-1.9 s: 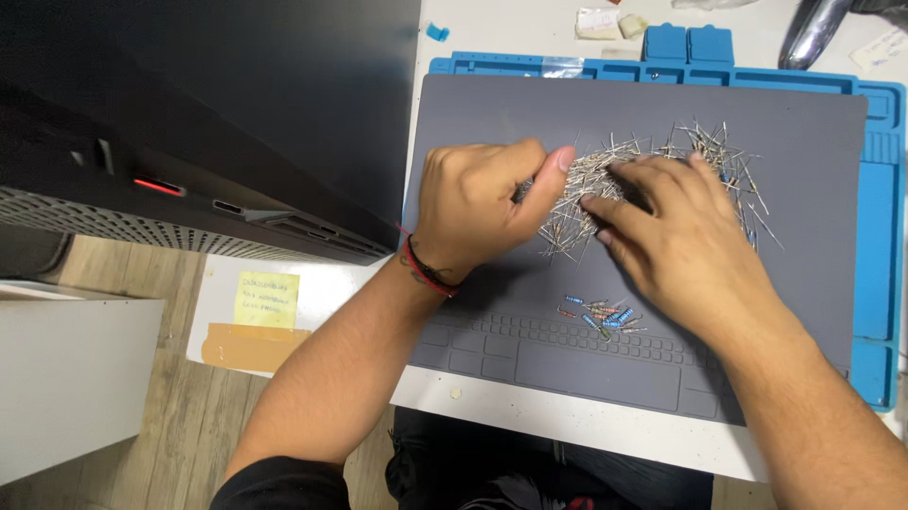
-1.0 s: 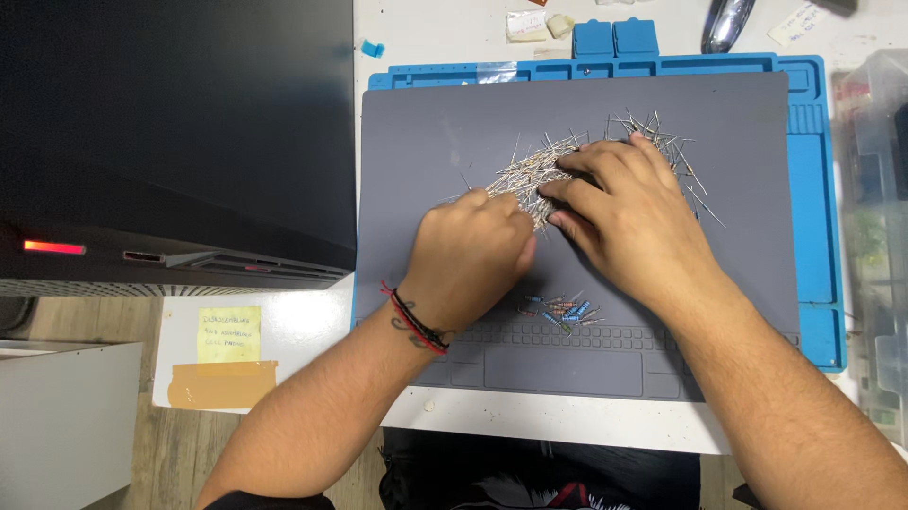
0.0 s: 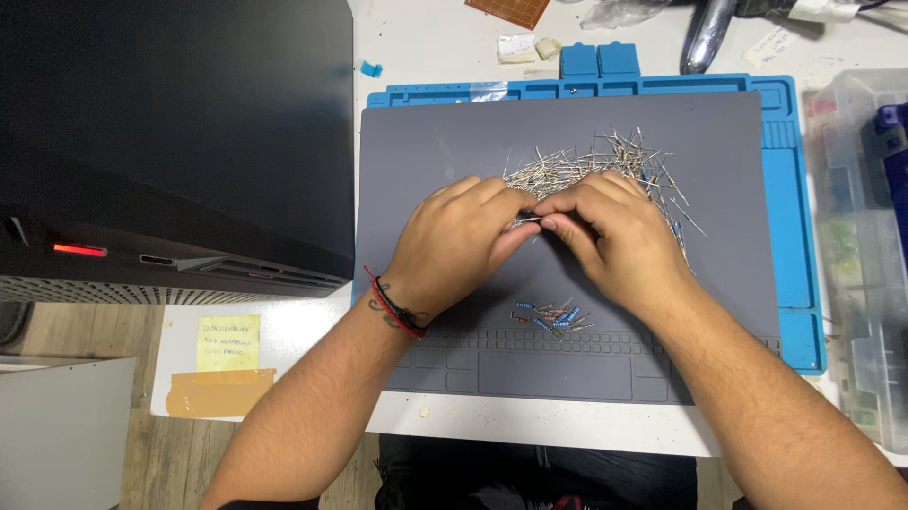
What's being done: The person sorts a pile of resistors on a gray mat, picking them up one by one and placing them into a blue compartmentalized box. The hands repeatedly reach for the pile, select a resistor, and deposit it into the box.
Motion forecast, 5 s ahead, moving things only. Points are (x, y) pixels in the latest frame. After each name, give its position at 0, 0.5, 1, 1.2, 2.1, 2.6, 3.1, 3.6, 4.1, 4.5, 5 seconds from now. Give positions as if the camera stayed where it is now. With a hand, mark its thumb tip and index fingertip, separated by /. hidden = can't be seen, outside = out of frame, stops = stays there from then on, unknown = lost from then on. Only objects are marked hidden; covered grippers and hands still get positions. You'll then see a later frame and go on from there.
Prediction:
resistor with thin wire leads: (531, 218) (549, 217) (558, 232) (560, 233) (561, 246) (560, 249) (578, 272) (562, 275) (561, 273) (552, 265) (557, 262)
left hand: (530, 222)/(524, 212) (537, 216)/(536, 209) (547, 228)/(552, 224) (553, 235)/(553, 226) (555, 239)/(561, 240) (554, 249)/(546, 248) (576, 279)/(562, 282) (566, 283)/(556, 274) (565, 284)/(554, 275) (558, 273)/(545, 265) (560, 270)/(546, 264)
right hand: (544, 218)/(545, 215) (551, 219)/(565, 211) (563, 227)/(578, 232) (565, 228)/(579, 235) (563, 240)/(576, 249) (579, 239)/(588, 243) (570, 264)/(590, 273) (562, 276)/(586, 286) (561, 275)/(584, 282) (566, 267)/(582, 275) (571, 253)/(587, 266)

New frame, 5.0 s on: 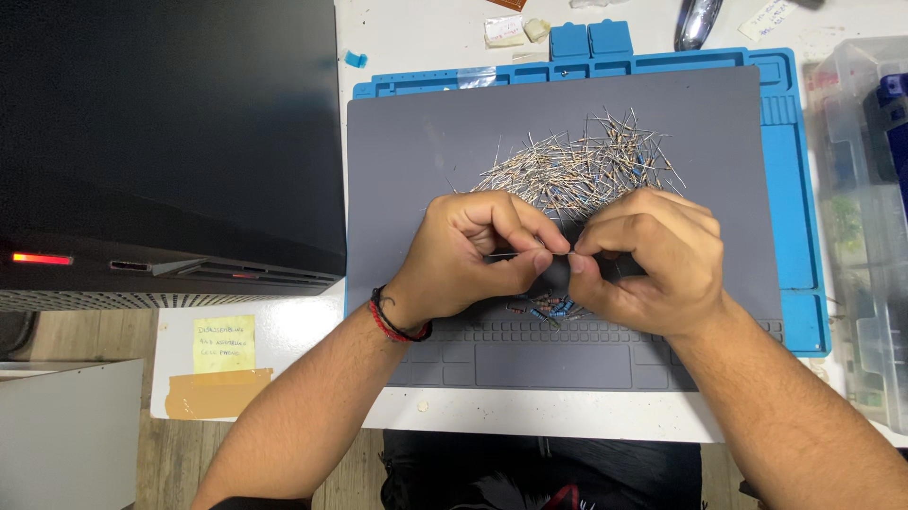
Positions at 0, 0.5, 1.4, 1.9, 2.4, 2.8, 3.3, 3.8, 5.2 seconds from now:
resistor with thin wire leads: (548, 254) (548, 255) (560, 245) (561, 240) (562, 245) hidden hidden hidden hidden
left hand: (551, 261)/(537, 256) (555, 266)/(538, 261) (561, 264)/(558, 246) (556, 256)/(554, 239) (554, 258)/(551, 243) (549, 245)/(546, 232) (527, 204)/(523, 205) (517, 186)/(522, 206) (517, 232)/(518, 211)
right hand: (562, 244)/(579, 256) (567, 242)/(582, 258) (566, 241)/(572, 243) (574, 235)/(580, 237) (563, 246)/(570, 234) (573, 235)/(579, 229) outside outside (547, 209)/(562, 214)

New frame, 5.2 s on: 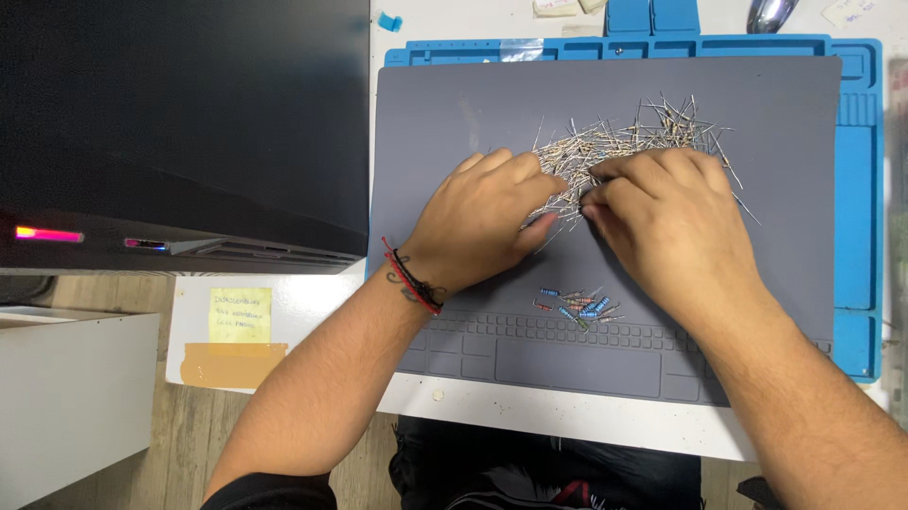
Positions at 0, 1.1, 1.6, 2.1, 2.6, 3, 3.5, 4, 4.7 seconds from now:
resistor with thin wire leads: hidden (602, 207) (601, 211) (601, 209) (602, 214) (600, 215) (598, 220) stops
left hand: (552, 219)/(556, 197) (592, 210)/(583, 212) (592, 209)/(583, 211) (577, 193)/(586, 209) (590, 213)/(583, 213) (594, 215)/(588, 202) (587, 213)/(588, 211) (585, 208)/(588, 216) (585, 212)/(586, 218)
right hand: (588, 198)/(604, 204) (612, 199)/(625, 202) (616, 205)/(621, 208) (619, 201)/(623, 203) (621, 206)/(627, 208) (608, 212)/(625, 212) (602, 216)/(626, 219) (600, 223)/(623, 228) (599, 231)/(619, 231)

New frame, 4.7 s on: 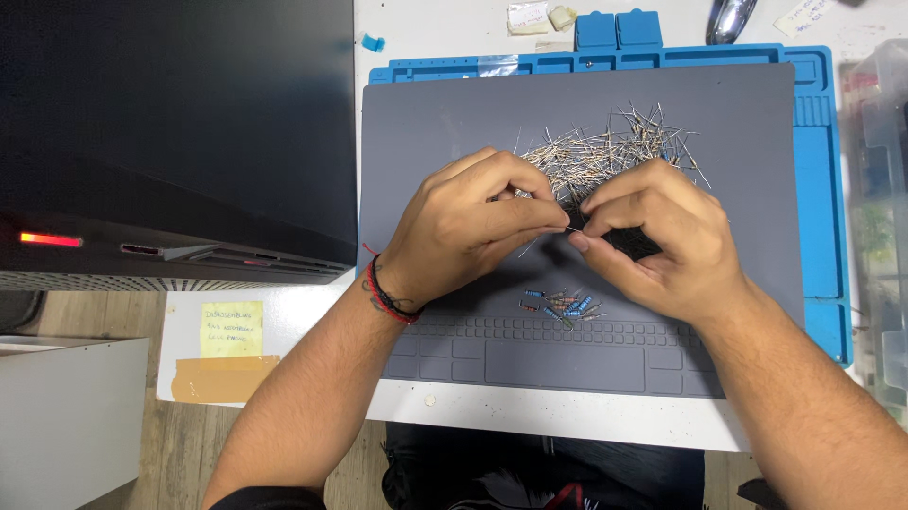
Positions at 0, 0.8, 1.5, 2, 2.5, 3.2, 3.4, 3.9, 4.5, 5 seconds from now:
resistor with thin wire leads: (572, 229) (575, 234) (578, 229) (626, 223) hidden hidden hidden hidden hidden hidden
left hand: (558, 216)/(559, 221) (564, 228)/(563, 225) (569, 226)/(559, 229) (561, 219)/(555, 218) (529, 185)/(528, 193) (539, 190)/(535, 194) (529, 176)/(521, 182) (472, 141)/(459, 153) (483, 149)/(460, 164) (486, 159)/(466, 170)
right hand: (574, 233)/(592, 233) (579, 231)/(596, 235) (580, 226)/(590, 226) (618, 219)/(636, 219) outside outside outside (516, 247)/(514, 215) (504, 236)/(512, 233) (504, 235)/(516, 242)

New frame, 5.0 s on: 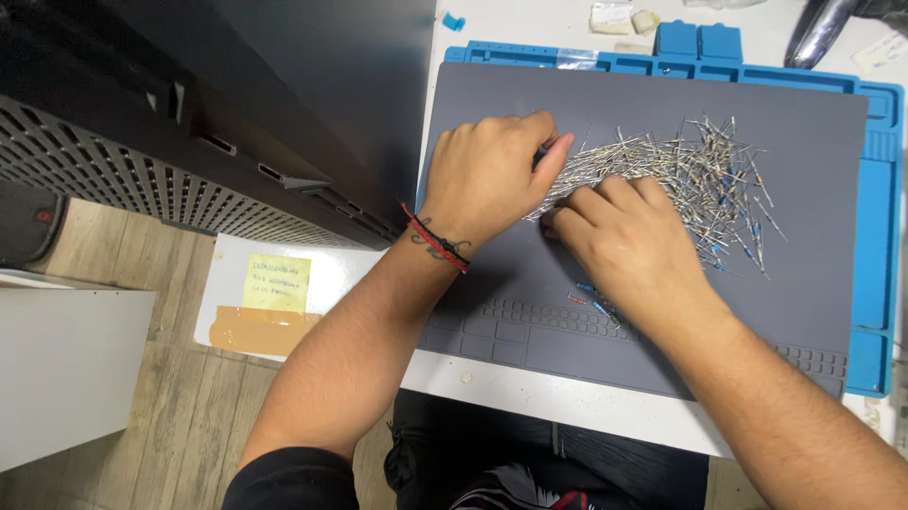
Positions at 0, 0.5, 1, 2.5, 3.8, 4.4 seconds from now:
resistor with thin wire leads: hidden hidden (620, 192) (648, 195) (647, 210) (652, 196)
left hand: (562, 141)/(537, 152) (558, 136)/(539, 150) (620, 204)/(623, 176) (635, 190)/(637, 184) (646, 200)/(653, 195) (636, 192)/(641, 184)
right hand: (561, 221)/(572, 229) (559, 224)/(581, 222) (632, 197)/(637, 193) (659, 194)/(663, 194) (649, 207)/(653, 205) (697, 213)/(726, 203)

